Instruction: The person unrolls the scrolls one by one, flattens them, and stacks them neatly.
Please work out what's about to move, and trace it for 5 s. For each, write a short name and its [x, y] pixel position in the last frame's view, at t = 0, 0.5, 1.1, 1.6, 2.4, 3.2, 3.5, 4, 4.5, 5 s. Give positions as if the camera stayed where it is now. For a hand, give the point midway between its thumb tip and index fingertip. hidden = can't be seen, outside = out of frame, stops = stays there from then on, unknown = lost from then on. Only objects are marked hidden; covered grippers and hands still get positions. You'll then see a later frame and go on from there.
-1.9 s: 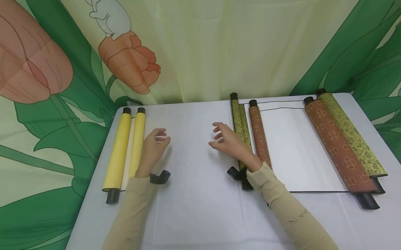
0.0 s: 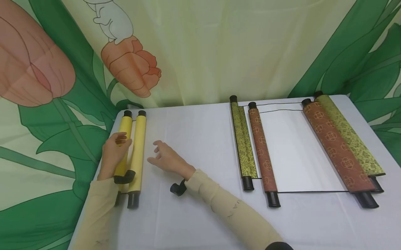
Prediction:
yellow scroll with black ends: [130, 153] [130, 153] [130, 153] [130, 154] [132, 155] [133, 154] [136, 153] [141, 148] [144, 145] [152, 144]
left hand: [127, 137] [121, 137] [120, 139] [121, 142] [124, 144] [123, 144] [125, 142] [129, 138] [132, 135] [140, 134]
right hand: [151, 152] [145, 156] [139, 159] [137, 162] [138, 160] [139, 159] [143, 158] [151, 152] [157, 148] [165, 147]

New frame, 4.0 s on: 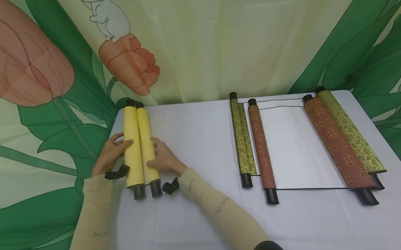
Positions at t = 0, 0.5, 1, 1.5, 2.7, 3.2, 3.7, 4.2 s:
yellow scroll with black ends: [140, 147] [143, 143] [151, 142] [160, 141] [179, 139] [187, 138] [197, 138] [206, 140]
left hand: [129, 136] [132, 134] [139, 133] [148, 131] [168, 128] [176, 127] [186, 128] [193, 129]
right hand: [151, 150] [156, 146] [164, 145] [174, 145] [193, 143] [203, 144] [214, 145] [224, 146]

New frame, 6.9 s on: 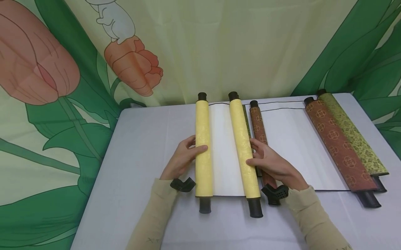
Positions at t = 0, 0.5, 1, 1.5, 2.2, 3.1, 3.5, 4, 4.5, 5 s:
left hand: [208, 142] [202, 141] [203, 141] [206, 144] [202, 145] [200, 146] [195, 147] [188, 147] [188, 146] [185, 146]
right hand: [246, 150] [247, 148] [248, 146] [250, 145] [258, 146] [255, 144] [257, 143] stops

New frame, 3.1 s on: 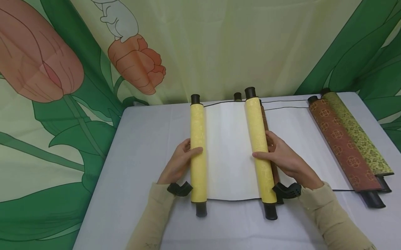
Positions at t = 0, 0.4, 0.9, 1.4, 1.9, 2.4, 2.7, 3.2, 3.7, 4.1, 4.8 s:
yellow scroll with black ends: [229, 150] [227, 151] [225, 152] [224, 153] [223, 154] [223, 154] [222, 155] stops
left hand: [203, 144] [197, 145] [190, 146] [190, 144] [187, 145] [181, 145] [176, 145] [172, 146] [175, 144] [174, 145] [169, 146]
right hand: [257, 143] [260, 142] [264, 141] [261, 143] [262, 142] [264, 143] [268, 141] [273, 141] [270, 140] [272, 141] [279, 139]

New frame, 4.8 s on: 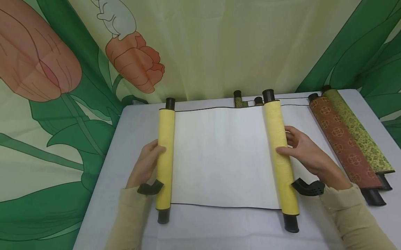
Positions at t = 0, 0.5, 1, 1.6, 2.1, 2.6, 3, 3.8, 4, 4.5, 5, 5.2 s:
yellow scroll with black ends: [222, 156] [224, 157] [224, 157] [226, 158] [234, 155] [250, 151] [267, 148] [294, 146] [301, 146] [305, 145] stops
left hand: [168, 145] [165, 144] [164, 144] [165, 144] [171, 141] [186, 136] [203, 131] [233, 127] [238, 127] [245, 124] [248, 125] [250, 125]
right hand: [279, 137] [284, 137] [286, 136] [286, 135] [296, 131] [315, 126] [334, 123] [360, 120] [365, 118] [366, 116] [362, 118] [361, 119]

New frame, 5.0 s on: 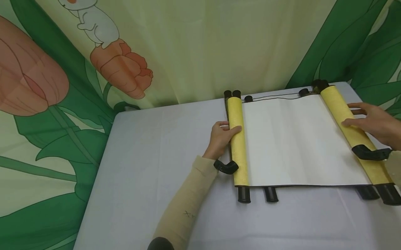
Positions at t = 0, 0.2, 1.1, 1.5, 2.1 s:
right hand: [352, 111] [351, 112] [347, 110] [345, 106] unknown

